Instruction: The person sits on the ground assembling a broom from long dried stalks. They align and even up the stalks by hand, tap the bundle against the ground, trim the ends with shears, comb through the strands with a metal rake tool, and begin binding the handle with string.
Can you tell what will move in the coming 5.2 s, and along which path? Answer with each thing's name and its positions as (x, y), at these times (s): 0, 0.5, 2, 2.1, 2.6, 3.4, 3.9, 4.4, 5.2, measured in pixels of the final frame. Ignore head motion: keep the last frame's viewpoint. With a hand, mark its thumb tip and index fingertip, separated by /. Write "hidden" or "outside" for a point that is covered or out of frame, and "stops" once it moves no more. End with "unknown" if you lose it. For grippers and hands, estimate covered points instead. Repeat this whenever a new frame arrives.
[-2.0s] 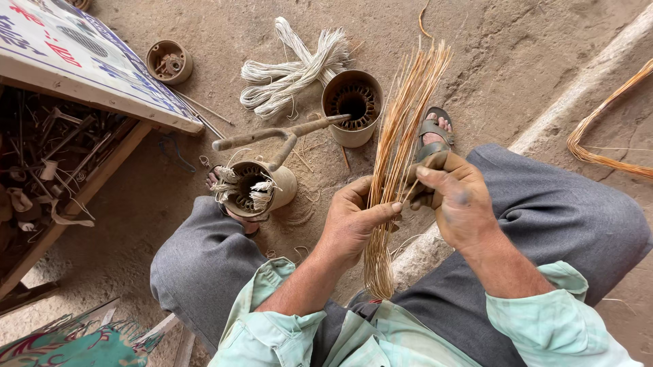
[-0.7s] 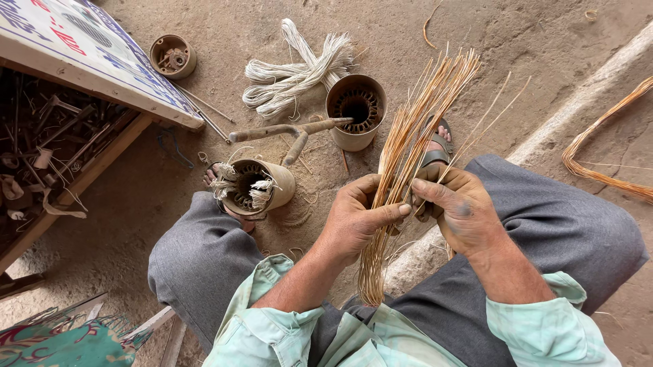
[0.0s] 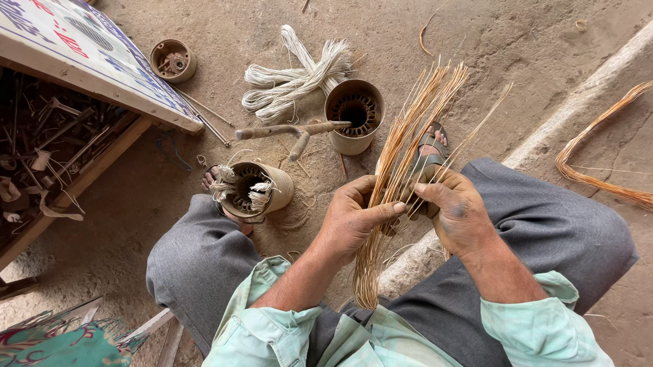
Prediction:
left hand: (399, 206)/(399, 185) (405, 208)/(401, 184) (394, 201)/(397, 186) (395, 201)/(398, 185) (391, 196)/(391, 182) (390, 195)/(390, 179) (393, 195)/(393, 179) (398, 198)/(394, 178) (389, 192)/(387, 172)
right hand: (421, 185)/(414, 183) (420, 179)/(416, 176) (415, 182)/(409, 180) (415, 183)/(411, 182) (418, 180)/(416, 181) (430, 185)/(419, 170) (426, 181)/(415, 165) (432, 180)/(424, 162) (433, 167)/(422, 163)

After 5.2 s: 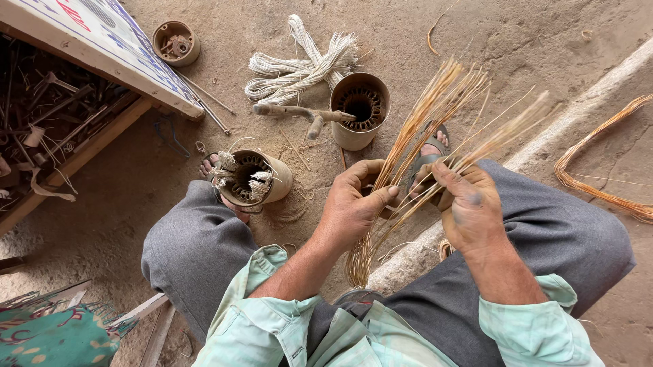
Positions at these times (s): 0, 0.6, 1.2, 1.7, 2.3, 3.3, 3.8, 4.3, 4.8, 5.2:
bundle of copper wire strands: (400, 181) (411, 179) (408, 177) (409, 180) (413, 177) (411, 180) (411, 177) (412, 177) (414, 177) (417, 174)
left hand: (394, 188)/(393, 168) (398, 191)/(397, 170) (394, 185)/(392, 163) (398, 186)/(397, 166) (397, 188)/(391, 160) (402, 191)/(393, 157) (402, 190)/(395, 156) (406, 194)/(397, 158) (408, 193)/(398, 163) (403, 185)/(397, 163)
right hand: (440, 165)/(428, 161) (415, 187)/(411, 183) (425, 180)/(418, 173) (417, 181)/(413, 178) (415, 187)/(410, 179) (427, 184)/(419, 178) (431, 181)/(420, 162) (421, 184)/(417, 170) (426, 179)/(423, 174) (438, 170)/(424, 170)

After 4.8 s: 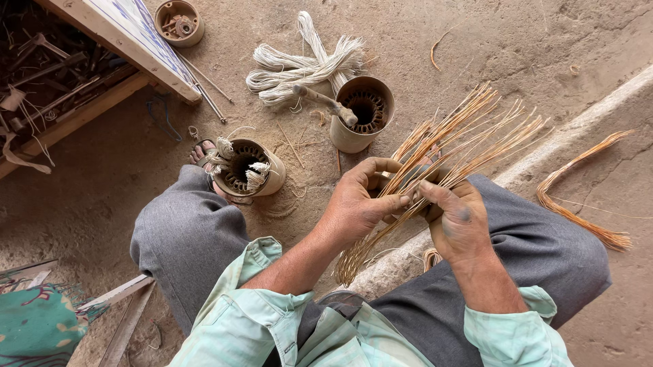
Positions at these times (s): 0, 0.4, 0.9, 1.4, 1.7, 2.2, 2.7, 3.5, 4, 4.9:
right hand: (425, 186)/(423, 182) (438, 178)/(424, 177) (431, 177)/(427, 178) (433, 181)/(425, 176) (430, 185)/(427, 175) (438, 183)/(429, 175) (428, 181)/(423, 178) (433, 187)/(431, 177) (440, 188)/(433, 179) (459, 168)/(443, 184)

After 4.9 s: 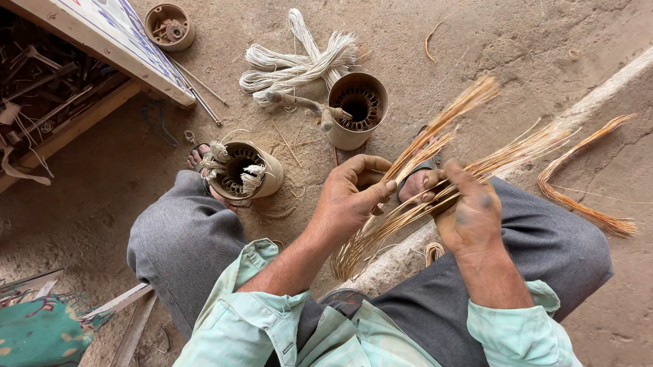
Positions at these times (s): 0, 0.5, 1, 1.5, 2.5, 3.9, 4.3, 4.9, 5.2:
bundle of copper wire strands: (414, 186) (421, 187) (424, 192) (424, 194) (423, 186) (427, 187) (432, 183) stops
left hand: (395, 185)/(391, 170) (396, 192)/(392, 173) (393, 195)/(386, 172) (395, 197)/(386, 174) (398, 193)/(389, 172) (397, 192)/(397, 197) (401, 198)/(401, 201) (402, 199)/(401, 201) (396, 191)/(397, 193)
right hand: (453, 162)/(437, 178) (426, 180)/(425, 175) (430, 184)/(429, 179) (425, 189)/(430, 181) (444, 181)/(432, 179) (451, 176)/(436, 177) (436, 170)/(429, 158) (433, 177)/(429, 170) (434, 173)/(431, 174)

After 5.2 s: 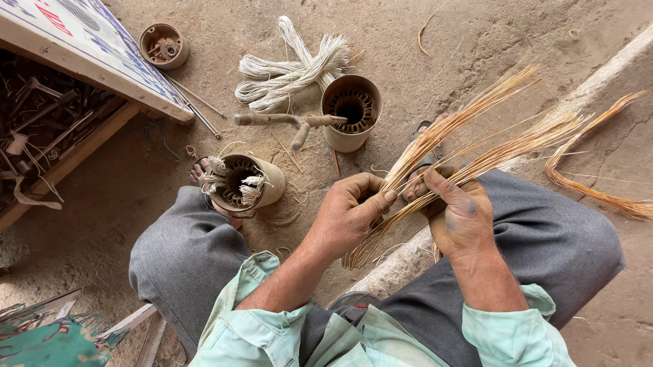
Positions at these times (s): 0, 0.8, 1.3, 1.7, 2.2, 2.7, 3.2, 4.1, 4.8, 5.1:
left hand: (392, 193)/(394, 194) (385, 184)/(385, 189) (390, 189)/(389, 193) (397, 193)/(395, 196) (398, 191)/(396, 194) (404, 201)/(401, 203) (396, 194)/(393, 195) (402, 199)/(399, 197) (397, 196)/(397, 197) (393, 192)/(394, 191)
right hand: (430, 172)/(427, 172) (426, 186)/(426, 166) (422, 182)/(423, 168) (438, 172)/(426, 164) (441, 167)/(429, 168) (436, 168)/(436, 164) (436, 174)/(434, 163) (432, 178)/(425, 178) (431, 173)/(428, 167) (431, 173)/(425, 171)

